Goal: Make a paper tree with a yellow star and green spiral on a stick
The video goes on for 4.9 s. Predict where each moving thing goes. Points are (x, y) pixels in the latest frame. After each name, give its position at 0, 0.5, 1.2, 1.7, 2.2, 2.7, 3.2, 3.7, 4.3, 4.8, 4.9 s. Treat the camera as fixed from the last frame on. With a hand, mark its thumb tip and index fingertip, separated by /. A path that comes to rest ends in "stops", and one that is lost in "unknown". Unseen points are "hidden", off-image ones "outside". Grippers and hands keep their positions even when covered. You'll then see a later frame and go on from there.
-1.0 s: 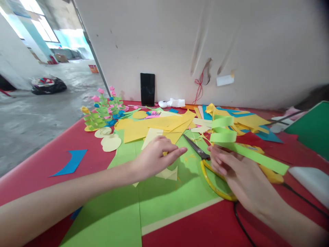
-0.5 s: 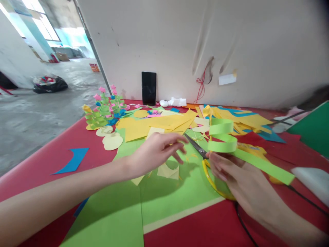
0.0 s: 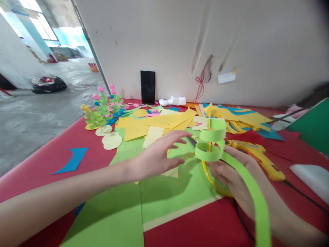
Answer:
green paper spiral tree on a stick with yellow star: (211, 137) (220, 132) (219, 148) (214, 149) (208, 139) (217, 139) (214, 132) (222, 136) (212, 145) (215, 147) (221, 152)
left hand: (188, 157)/(195, 139) (173, 137)/(180, 120) (205, 166)/(201, 162) (197, 162)/(195, 165) (183, 136)/(181, 142) (195, 157)/(195, 161) (174, 127)/(171, 140) (184, 145)/(178, 147) (202, 165)/(202, 159) (203, 174)/(207, 171) (203, 172)/(207, 172)
right hand: (208, 162)/(204, 152) (211, 156)/(215, 154) (198, 175)/(201, 156) (197, 176)/(199, 158) (202, 167)/(207, 164) (205, 161)/(204, 153) (209, 159)/(210, 159) (210, 152)/(224, 174) (203, 169)/(206, 177) (205, 177)/(199, 172) (201, 177)/(198, 175)

